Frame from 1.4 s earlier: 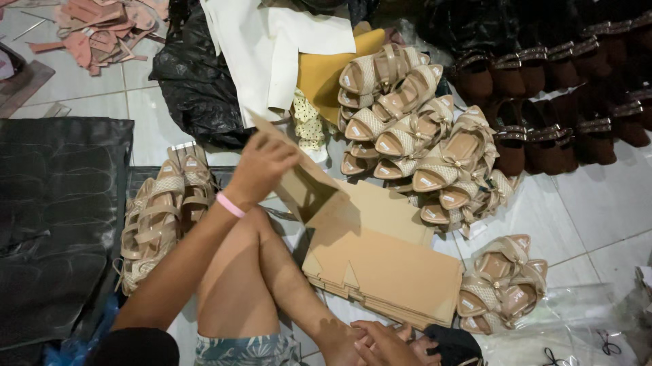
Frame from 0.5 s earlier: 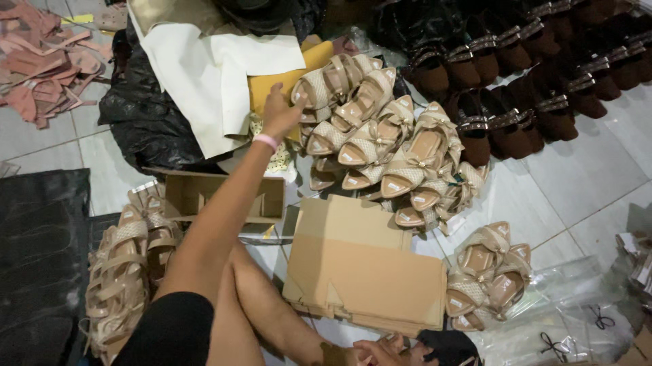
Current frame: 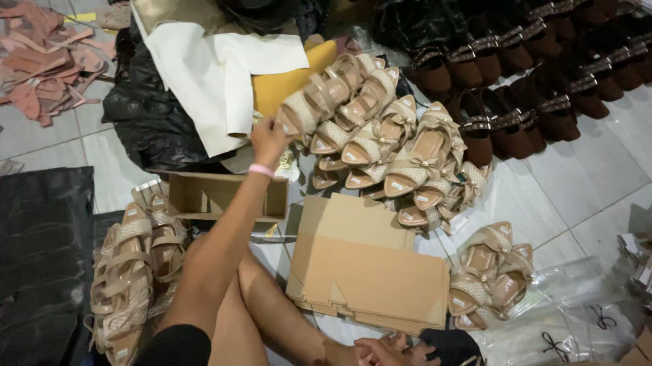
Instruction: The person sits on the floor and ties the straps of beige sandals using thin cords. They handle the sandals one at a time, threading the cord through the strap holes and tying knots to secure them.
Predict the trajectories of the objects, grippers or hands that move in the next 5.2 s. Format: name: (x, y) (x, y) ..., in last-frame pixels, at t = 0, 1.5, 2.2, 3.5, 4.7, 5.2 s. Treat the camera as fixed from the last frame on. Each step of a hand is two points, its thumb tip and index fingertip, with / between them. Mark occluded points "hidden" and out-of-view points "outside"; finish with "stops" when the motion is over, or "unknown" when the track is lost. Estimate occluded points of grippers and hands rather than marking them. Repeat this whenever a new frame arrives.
beige woven-strap sandal: (316, 100) (394, 246) (330, 267) (318, 265) stops
beige woven-strap sandal: (328, 102) (479, 251) (396, 308) (383, 296) stops
left hand: (284, 104)/(290, 106) (332, 241)/(340, 230) (355, 215)/(355, 199) outside outside outside/(412, 356)
right hand: (354, 337)/(359, 318) (444, 325)/(434, 296) (407, 299)/(416, 281) outside outside outside

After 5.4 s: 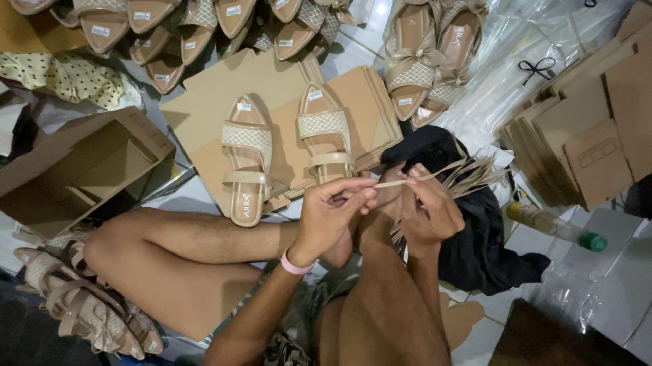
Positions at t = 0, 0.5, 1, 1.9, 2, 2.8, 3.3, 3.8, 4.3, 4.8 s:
beige woven-strap sandal: (326, 139) (326, 139) (326, 139) (322, 160) (328, 160) (340, 169) stops
thin beige cord: (413, 180) (409, 170) (404, 156) (392, 145) (398, 152) (413, 181) (412, 186) (412, 186) (416, 168) (413, 175)
left hand: (369, 194)/(375, 179) (380, 188)/(384, 180) (345, 172)/(338, 156) (329, 151)/(337, 153) (340, 152)/(344, 157) (349, 168)/(354, 172) (350, 168)/(356, 173) (353, 169)/(358, 170) (358, 164)/(358, 167) (362, 164)/(363, 164)
right hand: (408, 173)/(415, 177) (396, 183)/(402, 172) (373, 158)/(374, 153) (338, 142)/(342, 134) (347, 142)/(350, 134) (369, 167)/(371, 160) (373, 164)/(371, 164) (374, 163)/(371, 163) (375, 165)/(371, 155) (363, 158)/(366, 149)

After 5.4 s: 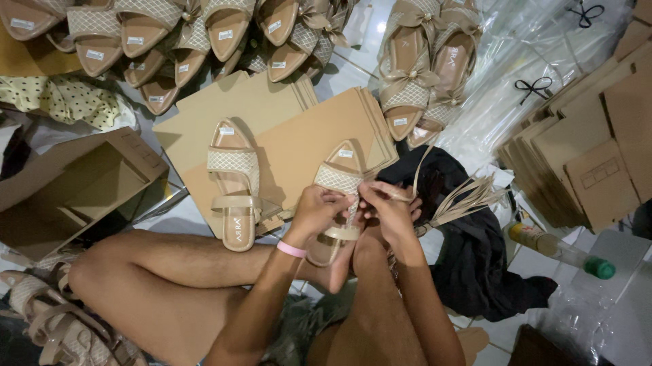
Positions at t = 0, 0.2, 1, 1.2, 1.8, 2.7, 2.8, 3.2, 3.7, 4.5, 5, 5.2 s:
beige woven-strap sandal: (336, 198) (337, 200) (336, 208) (335, 208) (335, 207) (344, 209) (344, 210) (350, 208) (356, 207) stops
thin beige cord: (410, 197) (412, 180) (402, 175) (401, 173) (401, 174) (421, 176) (422, 177) (423, 180) (422, 178) (424, 177) (423, 175) (420, 173)
left hand: (355, 197)/(353, 198) (356, 201)/(355, 202) (355, 208)/(358, 208) (353, 208)/(357, 209) (350, 210)/(355, 205) (362, 213)/(365, 209) (364, 214)/(364, 212) (369, 216)/(359, 213) (369, 217)/(367, 207) (370, 214)/(365, 211) stops
right hand: (359, 182)/(356, 183) (359, 184)/(355, 186) (359, 188)/(356, 194) (359, 191)/(354, 194) (357, 194)/(358, 190) (382, 213)/(363, 202) (381, 214)/(364, 202) (383, 216)/(373, 204) (391, 222)/(377, 207) (384, 219)/(375, 210) stops

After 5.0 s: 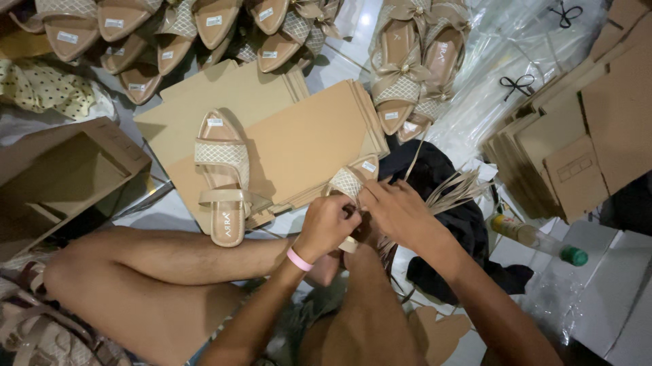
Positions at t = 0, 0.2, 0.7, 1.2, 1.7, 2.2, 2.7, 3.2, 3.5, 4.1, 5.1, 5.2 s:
beige woven-strap sandal: (347, 200) (345, 198) (335, 198) (322, 177) (323, 183) (328, 188) (331, 212) (332, 212) (339, 209) (334, 213) stops
thin beige cord: (411, 169) (408, 167) (391, 164) (344, 137) (330, 127) (353, 125) (375, 218) (353, 190) (372, 204) (368, 224) (340, 215) (349, 223)
left hand: (357, 213)/(354, 209) (356, 211)/(351, 208) (339, 203)/(346, 196) (326, 177)/(331, 168) (314, 171)/(320, 159) (320, 164)/(318, 157) (312, 190)/(316, 185) (320, 184)/(324, 179) (326, 181)/(329, 177) (329, 188)/(331, 184) (330, 193)/(333, 189) (330, 196)/(332, 192)
right hand: (374, 211)/(369, 199) (370, 210)/(366, 200) (349, 208)/(343, 200) (357, 157)/(348, 157) (328, 125)/(323, 124) (387, 88)/(386, 86) (449, 223)/(424, 239) (370, 263)/(366, 247) (423, 267)/(409, 256) (362, 279)/(363, 270) (338, 220)/(339, 210) (330, 209)/(331, 201)

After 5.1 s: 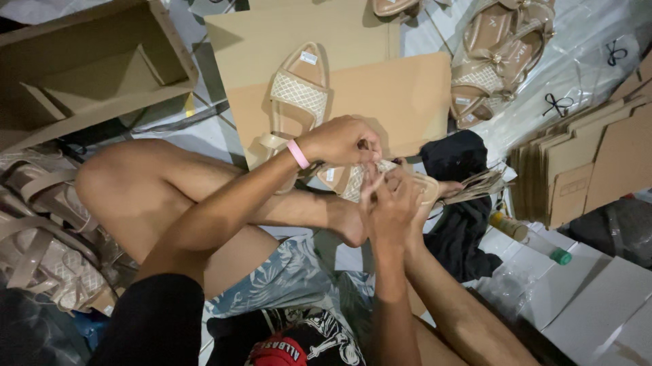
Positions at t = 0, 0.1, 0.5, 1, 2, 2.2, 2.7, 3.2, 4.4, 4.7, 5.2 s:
beige woven-strap sandal: (372, 183) (373, 184) (367, 183) (359, 157) (355, 157) (358, 157) (342, 146) (332, 159) (323, 177) stops
thin beige cord: (377, 183) (384, 192) (376, 167) (367, 138) (362, 137) (360, 137) (364, 151) (352, 155) (335, 151) stops
left hand: (376, 160)/(377, 156) (375, 162)/(374, 159) (368, 164)/(367, 165) (359, 127)/(361, 123) (355, 126)/(351, 124) (354, 123)/(352, 123) (368, 117)/(368, 112) (331, 113)/(327, 111) (326, 167)/(339, 143) (331, 151)/(337, 146) (329, 156)/(331, 147)
right hand: (371, 186)/(376, 177) (366, 174)/(371, 167) (372, 183)/(379, 161) (369, 140)/(377, 139) (393, 136)/(396, 118) (365, 148)/(367, 138) (370, 147)/(371, 156) (354, 156)/(353, 158) (334, 153)/(343, 149) (334, 159)/(341, 153) (331, 159)/(339, 154)

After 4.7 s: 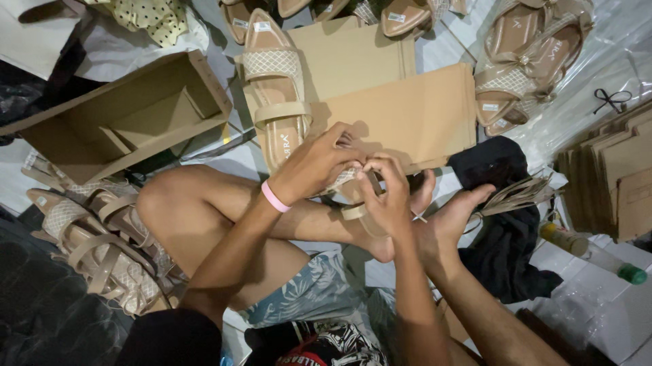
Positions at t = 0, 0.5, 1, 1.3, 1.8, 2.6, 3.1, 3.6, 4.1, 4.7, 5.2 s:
beige woven-strap sandal: (351, 193) (350, 193) (350, 196) (351, 195) (356, 195) (357, 197) (356, 197) (367, 179) (366, 177) (369, 179) (370, 192)
thin beige cord: (362, 166) (360, 166) (361, 168) (366, 170) (374, 175) (376, 158) (377, 158) (411, 183) (401, 149) (410, 151) (396, 143)
left hand: (356, 167)/(362, 162) (355, 172)/(357, 163) (352, 174)/(358, 162) (357, 166)/(355, 157) (353, 192)/(359, 164) (357, 189)/(362, 181) (362, 181)/(364, 175) (373, 152)/(372, 147) (370, 161)/(369, 158) (373, 169)/(371, 163) (374, 179)/(377, 173)
right hand: (361, 174)/(368, 168) (359, 174)/(367, 169) (358, 185)/(366, 172) (367, 187)/(371, 178) (385, 174)/(381, 172) (394, 147)/(383, 152) (402, 140)/(386, 151) (444, 208)/(433, 215) (387, 188)/(381, 186) (424, 188)/(414, 185) (445, 125)/(433, 119)

